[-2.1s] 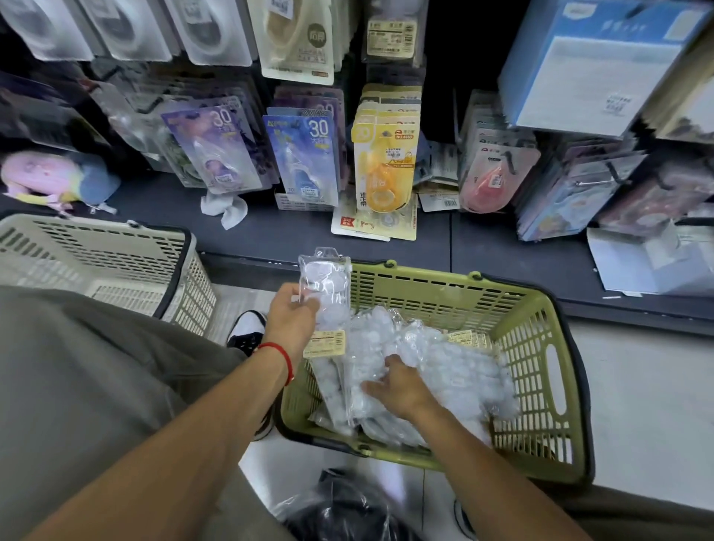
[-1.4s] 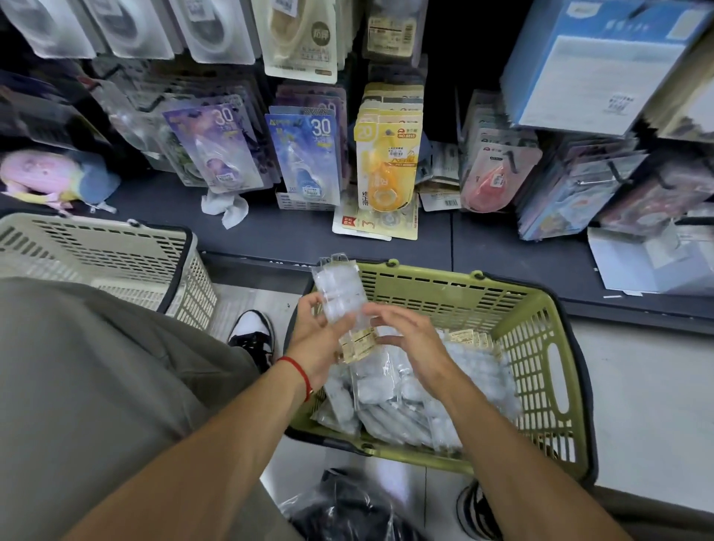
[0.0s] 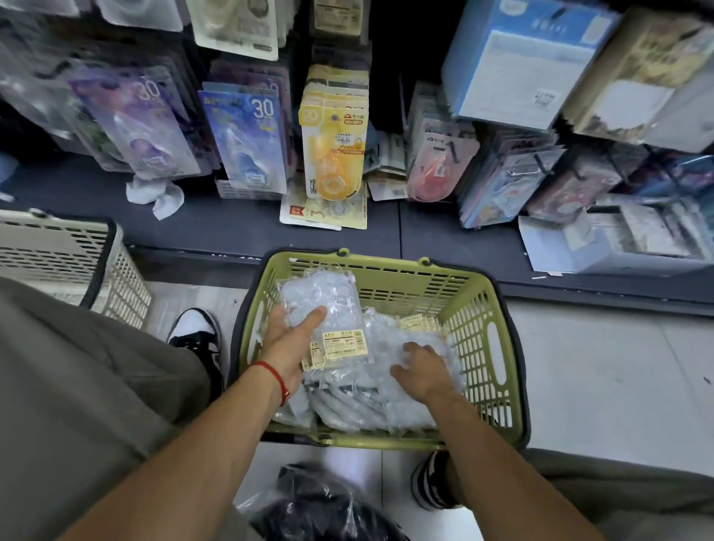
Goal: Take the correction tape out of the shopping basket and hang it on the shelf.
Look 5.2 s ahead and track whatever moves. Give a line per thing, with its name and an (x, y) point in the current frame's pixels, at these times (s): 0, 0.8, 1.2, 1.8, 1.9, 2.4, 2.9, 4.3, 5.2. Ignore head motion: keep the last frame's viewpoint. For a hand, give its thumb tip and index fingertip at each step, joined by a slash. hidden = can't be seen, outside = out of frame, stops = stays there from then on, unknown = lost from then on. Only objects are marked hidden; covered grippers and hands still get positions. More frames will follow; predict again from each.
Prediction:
bunch of clear correction tape packs: (324, 318) (300, 73) outside outside outside outside outside outside outside
clear correction tape pack: hidden (381, 46) outside outside outside outside hidden hidden hidden
left hand: (325, 302)/(291, 293) (332, 89)/(282, 38) outside outside outside outside outside outside (287, 37)/outside
right hand: (394, 365)/(406, 354) (362, 61)/(372, 53) outside outside outside outside outside outside outside

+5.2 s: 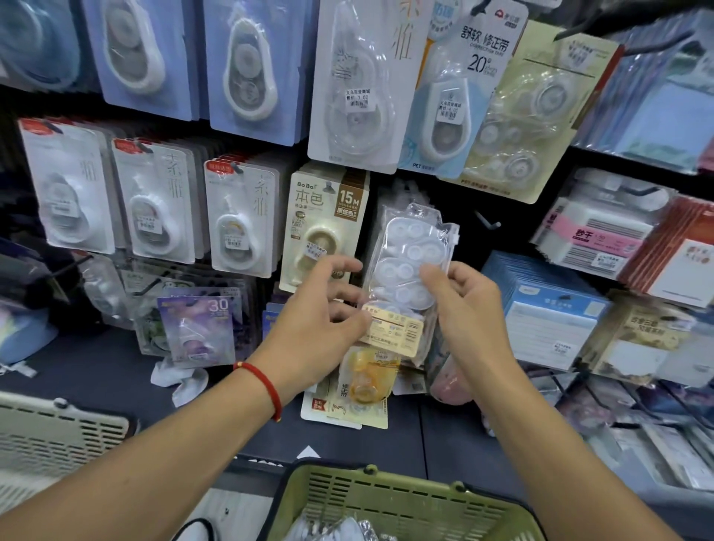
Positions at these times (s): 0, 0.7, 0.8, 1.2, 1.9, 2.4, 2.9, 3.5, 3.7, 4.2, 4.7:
bunch of clear correction tape packs: (406, 279) (401, 273) (399, 258) (397, 224) (385, 238) stops
left hand: (367, 313)/(364, 267) (365, 328)/(377, 286) (341, 316)/(358, 276) (311, 308)/(337, 252) (313, 352)/(337, 311) outside outside/(321, 537) outside outside outside outside
right hand: (424, 263)/(416, 279) (417, 261)/(420, 280) (424, 270)/(436, 254) (384, 280)/(385, 236) (418, 348)/(407, 333) outside outside outside outside outside outside

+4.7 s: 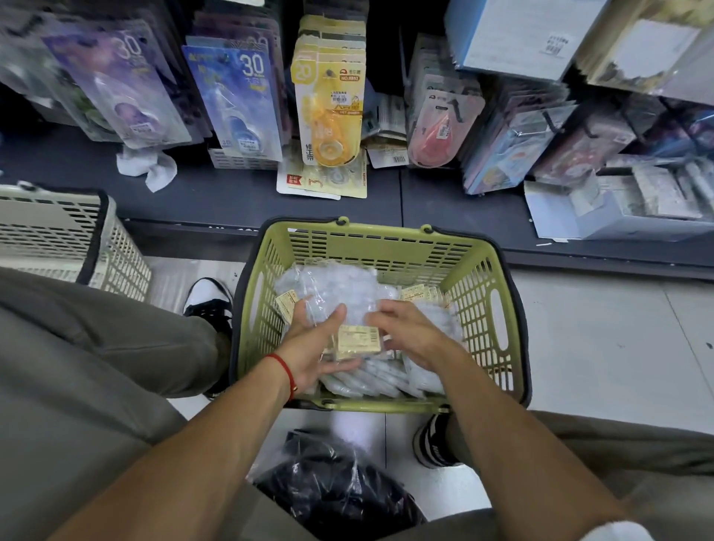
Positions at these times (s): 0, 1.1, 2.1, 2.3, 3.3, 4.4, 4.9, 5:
bunch of clear correction tape packs: (344, 310) (324, 285) (329, 56) outside outside outside outside outside
left hand: (350, 312)/(321, 294) (343, 302)/(294, 272) (333, 68)/(306, 17) outside outside outside outside outside
right hand: (362, 317)/(363, 324) (451, 279)/(471, 263) outside outside outside outside outside outside

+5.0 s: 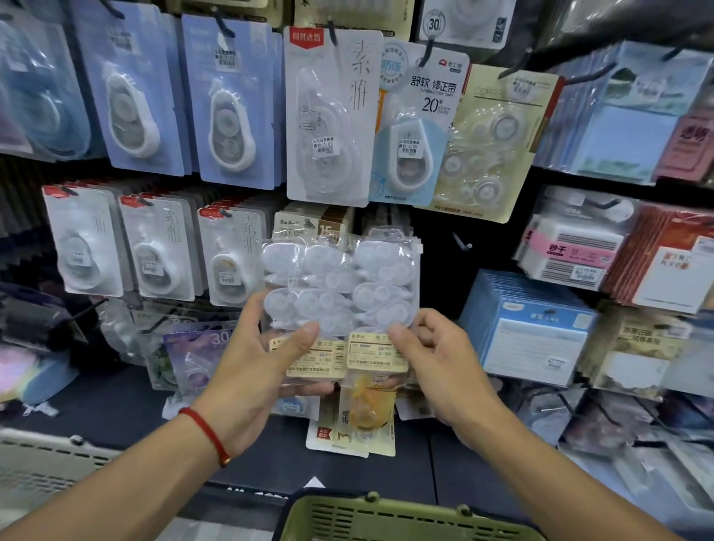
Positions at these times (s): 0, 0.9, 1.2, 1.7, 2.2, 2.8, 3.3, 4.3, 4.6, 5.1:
bunch of clear correction tape packs: (307, 303) (327, 314) (313, 306) (302, 300) (361, 327) (386, 302) (381, 269) (387, 304) stops
clear correction tape pack: (383, 301) (393, 269) hidden hidden hidden hidden hidden hidden hidden hidden
clear correction tape pack: hidden hidden hidden (386, 302) (394, 249) hidden hidden hidden hidden hidden
left hand: (317, 330)/(300, 295) (330, 341)/(311, 298) (326, 323)/(319, 298) (304, 314)/(301, 287) (355, 350)/(351, 313) (357, 353)/(353, 301) (308, 343)/(324, 278) outside outside outside
right hand: (392, 329)/(395, 342) (375, 334)/(372, 334) (391, 321)/(385, 323) (401, 307)/(394, 320) (376, 327)/(365, 332) (405, 289)/(403, 316) (373, 335)/(363, 287) outside outside outside

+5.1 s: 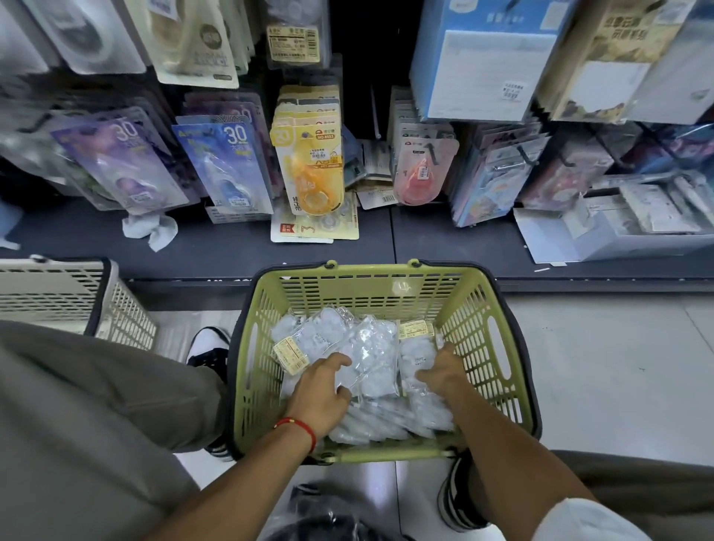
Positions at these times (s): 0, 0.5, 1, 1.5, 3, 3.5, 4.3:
bunch of clear correction tape packs: hidden (431, 348) (388, 334) (378, 360) (326, 343) (345, 350) (336, 307)
left hand: (341, 387)/(350, 360) (356, 361)/(356, 334) (366, 340)/(359, 325) (359, 367)/(363, 313) (304, 348)/(303, 331) (340, 361)/(326, 347) (345, 340)/(325, 325)
right hand: (421, 374)/(447, 348) (440, 351)/(447, 323) (411, 341)/(400, 308) (408, 374)/(382, 352) (427, 361)/(418, 343) (385, 319)/(396, 311) (430, 309)/(419, 287)

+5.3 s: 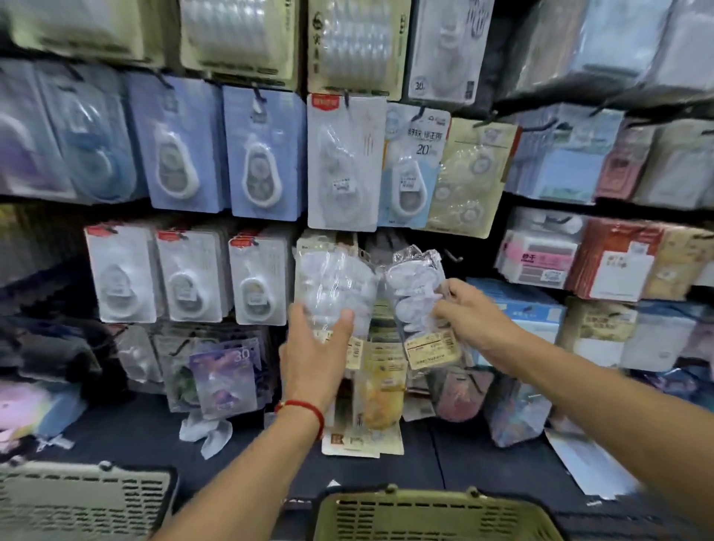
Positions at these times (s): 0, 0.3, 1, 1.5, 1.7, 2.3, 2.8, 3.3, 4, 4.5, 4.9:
bunch of clear correction tape packs: (335, 299) (313, 288) (345, 298) (321, 286) (322, 288) (334, 297) (345, 304) (392, 313) (388, 283) (386, 289) (386, 289)
clear correction tape pack: (422, 309) (404, 306) (403, 272) hidden hidden hidden hidden hidden hidden hidden hidden
clear correction tape pack: hidden hidden hidden hidden hidden (394, 311) (395, 289) hidden hidden hidden hidden
left hand: (348, 306)/(316, 296) (326, 297)/(273, 281) (370, 308)/(342, 283) (331, 289)/(318, 275) (334, 287)/(325, 280) (352, 311)/(345, 299) (344, 326)/(354, 312) (372, 344)/(372, 307) (347, 345)/(346, 295) (354, 383)/(361, 349) outside
right hand: (431, 312)/(428, 304) (413, 310)/(403, 304) (374, 304)/(377, 304) (416, 298)/(420, 295) (416, 300)/(419, 297) (399, 308)/(394, 310) (405, 309)/(416, 293) (406, 309)/(399, 303) (383, 329)/(381, 298) (414, 375)/(401, 350) outside

